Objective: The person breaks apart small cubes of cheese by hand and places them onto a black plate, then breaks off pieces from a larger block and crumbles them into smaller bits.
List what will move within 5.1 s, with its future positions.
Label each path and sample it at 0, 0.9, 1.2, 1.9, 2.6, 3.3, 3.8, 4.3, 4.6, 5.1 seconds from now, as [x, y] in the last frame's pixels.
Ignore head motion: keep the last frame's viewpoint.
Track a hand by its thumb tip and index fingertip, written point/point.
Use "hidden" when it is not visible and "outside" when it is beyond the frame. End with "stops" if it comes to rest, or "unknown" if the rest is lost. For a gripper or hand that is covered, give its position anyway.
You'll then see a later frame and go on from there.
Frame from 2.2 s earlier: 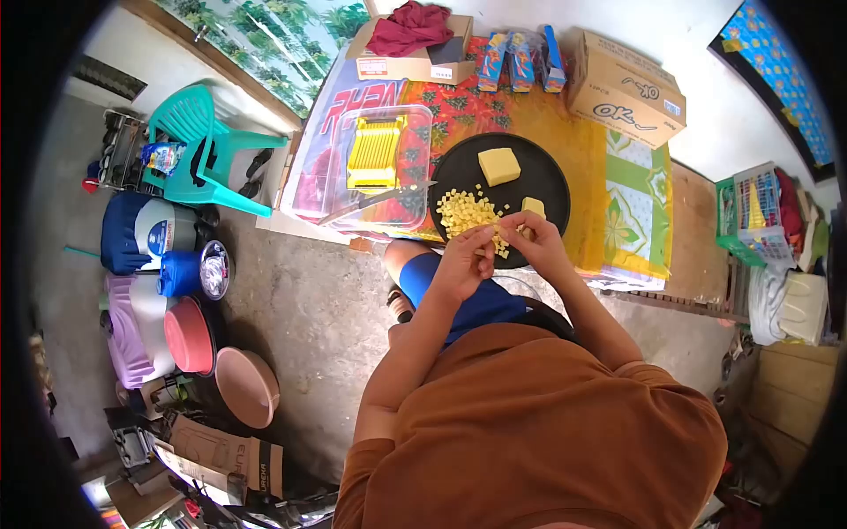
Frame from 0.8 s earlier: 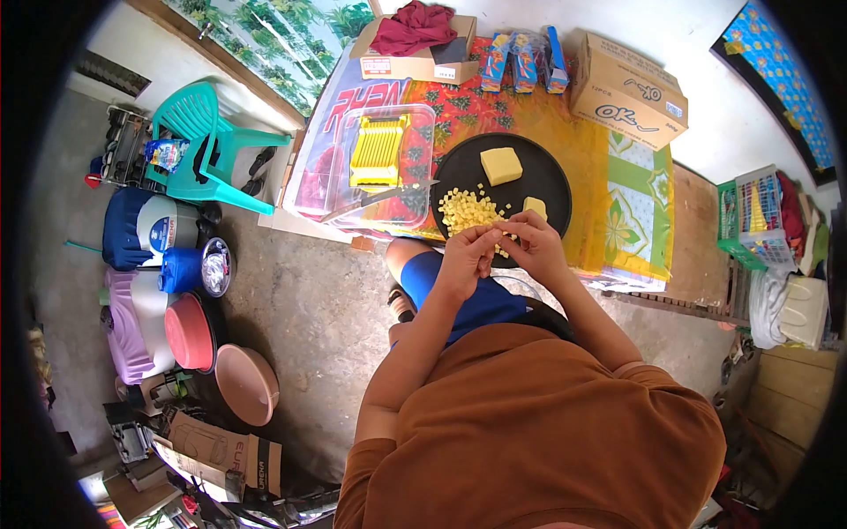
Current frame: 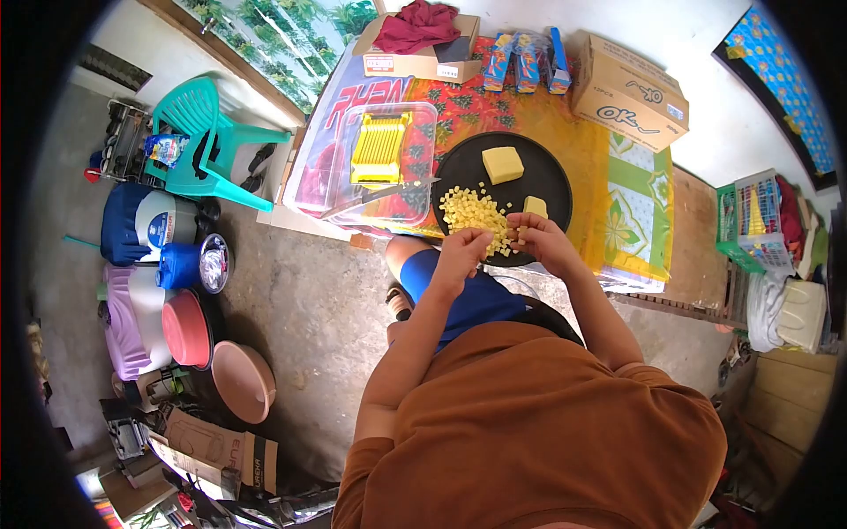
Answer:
clump of small yellow cheese cubes: [513, 233] [503, 231] [508, 230] [511, 230] [499, 226] [501, 226] [493, 226] stops
left hand: [490, 233]/[492, 240] [499, 238]/[503, 236] [495, 237]/[502, 230] [498, 232]/[499, 229] [472, 226]/[483, 223] [477, 226]/[478, 231] [486, 229]/[484, 225] stops
right hand: [520, 232]/[510, 219] [512, 223]/[506, 214] [521, 219]/[512, 209] [507, 231]/[505, 224] [503, 227]/[499, 225] [509, 223]/[498, 214] [501, 226]/[500, 214] [505, 223]/[500, 215] [498, 233]/[493, 219] [495, 235]/[492, 223]

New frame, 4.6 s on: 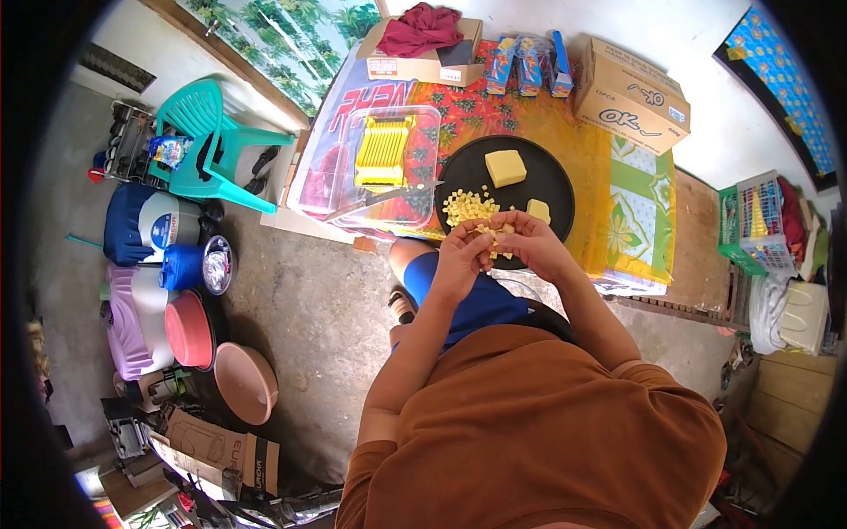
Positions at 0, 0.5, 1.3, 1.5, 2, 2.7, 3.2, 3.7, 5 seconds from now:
right hand: [501, 236]/[496, 222] [498, 238]/[495, 225] [500, 233]/[493, 225] [500, 232]/[495, 224] [502, 230]/[495, 220] [502, 227]/[496, 220] [507, 219]/[504, 216] [506, 232]/[507, 228] [502, 238]/[503, 226]

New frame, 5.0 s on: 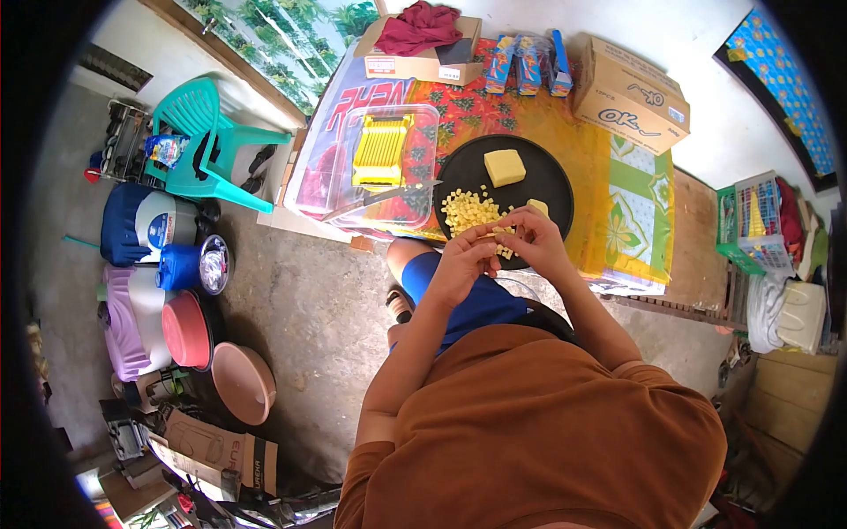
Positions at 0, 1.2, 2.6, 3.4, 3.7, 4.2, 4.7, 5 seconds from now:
left hand: [492, 244]/[498, 227] [486, 240]/[496, 237] [471, 232]/[483, 235] [489, 236]/[492, 240] stops
right hand: [502, 239]/[503, 227] [499, 248]/[498, 234] [510, 242]/[507, 233] [501, 236]/[484, 215] [498, 240]/[486, 218] [504, 237]/[498, 227] [500, 237]/[489, 232] [500, 241]/[492, 231]

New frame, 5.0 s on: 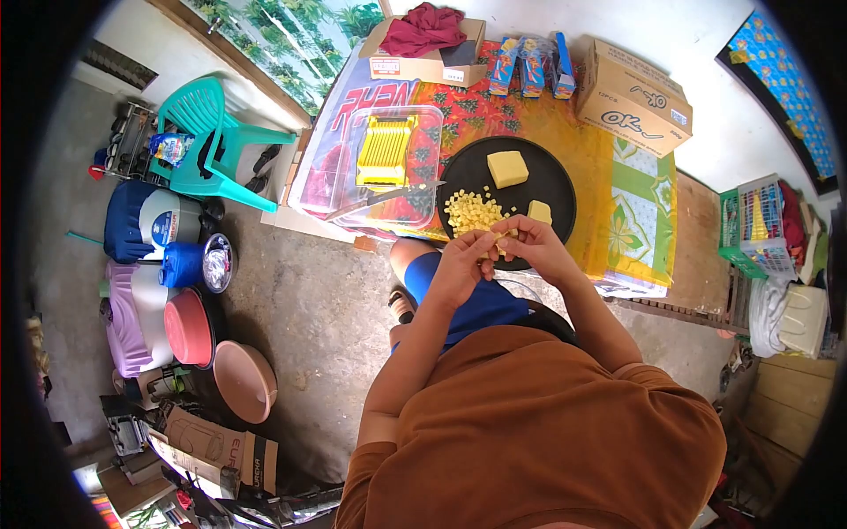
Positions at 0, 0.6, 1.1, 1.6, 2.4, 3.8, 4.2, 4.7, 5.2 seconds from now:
clump of small yellow cheese cubes: [503, 239] [502, 243] [502, 241] [504, 245] [508, 241] [495, 233] [483, 241] [475, 234] [486, 230]
left hand: [487, 235]/[492, 242] [492, 239]/[497, 242] [492, 239]/[498, 242] [492, 240]/[497, 247] [500, 252]/[499, 245] [432, 238]/[420, 229] [485, 244]/[483, 234] [466, 230]/[472, 231] [474, 229]/[476, 227]
right hand: [502, 241]/[494, 231] [510, 230]/[497, 228] [513, 236]/[501, 229] [509, 244]/[499, 235] [516, 233]/[511, 226] [502, 226]/[492, 223] stops

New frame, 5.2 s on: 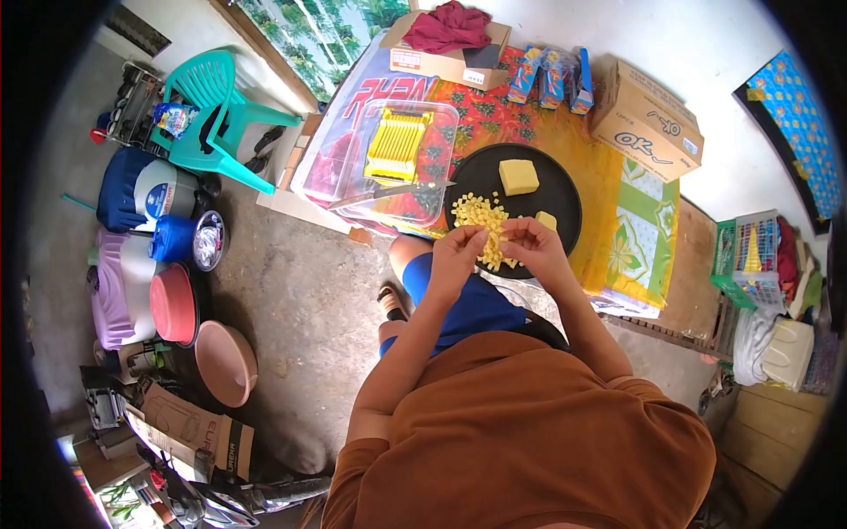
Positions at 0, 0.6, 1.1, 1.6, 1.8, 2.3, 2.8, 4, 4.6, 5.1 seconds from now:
left hand: [485, 234]/[486, 232] [492, 236]/[493, 230] [493, 236]/[495, 229] [489, 236]/[493, 228] [491, 233]/[495, 228] [486, 244]/[487, 242] [492, 248]/[493, 246] [486, 245]/[492, 249] [489, 249]/[493, 253] [492, 251]/[497, 254]
right hand: [506, 244]/[504, 231] [504, 246]/[505, 233] [506, 246]/[507, 232] [508, 240]/[505, 229] [510, 239]/[504, 230] [511, 258]/[510, 251] [510, 253]/[506, 247] [505, 253]/[503, 240] [501, 261]/[497, 244] [503, 263]/[500, 247]

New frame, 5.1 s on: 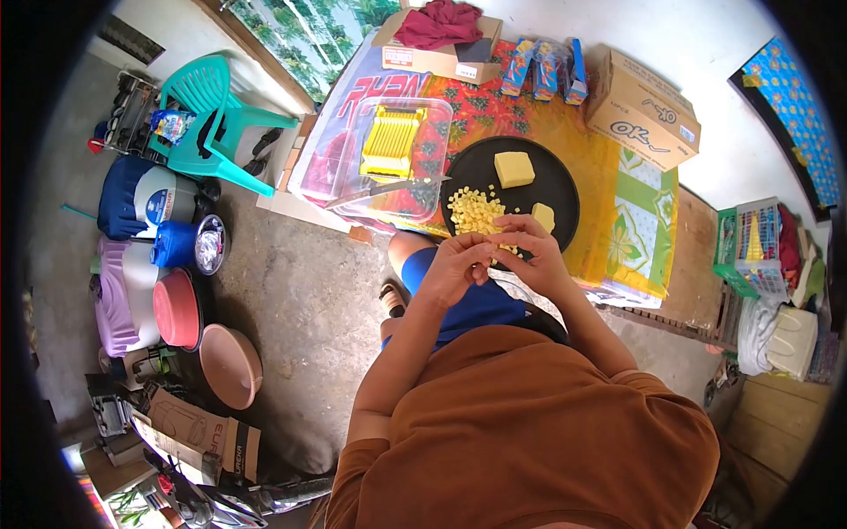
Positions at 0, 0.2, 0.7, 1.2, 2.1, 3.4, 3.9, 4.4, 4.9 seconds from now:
clump of small yellow cheese cubes: [495, 243] [497, 242] [499, 249] [502, 254] [495, 246] [503, 245] [502, 218] [506, 219] hidden
left hand: [487, 244]/[493, 247] [490, 241]/[497, 245] [474, 238]/[479, 234] [472, 243]/[476, 230] [482, 239]/[489, 239] [490, 239]/[498, 239] [494, 218]/[489, 211] [498, 218]/[497, 209] [434, 243]/[435, 235]
right hand: [498, 255]/[495, 239] [500, 251]/[496, 235] [508, 253]/[505, 246] [510, 258]/[509, 250] [502, 249]/[503, 238] [511, 244]/[505, 236] [516, 229]/[518, 220] [513, 227]/[513, 218] [542, 225]/[555, 198]

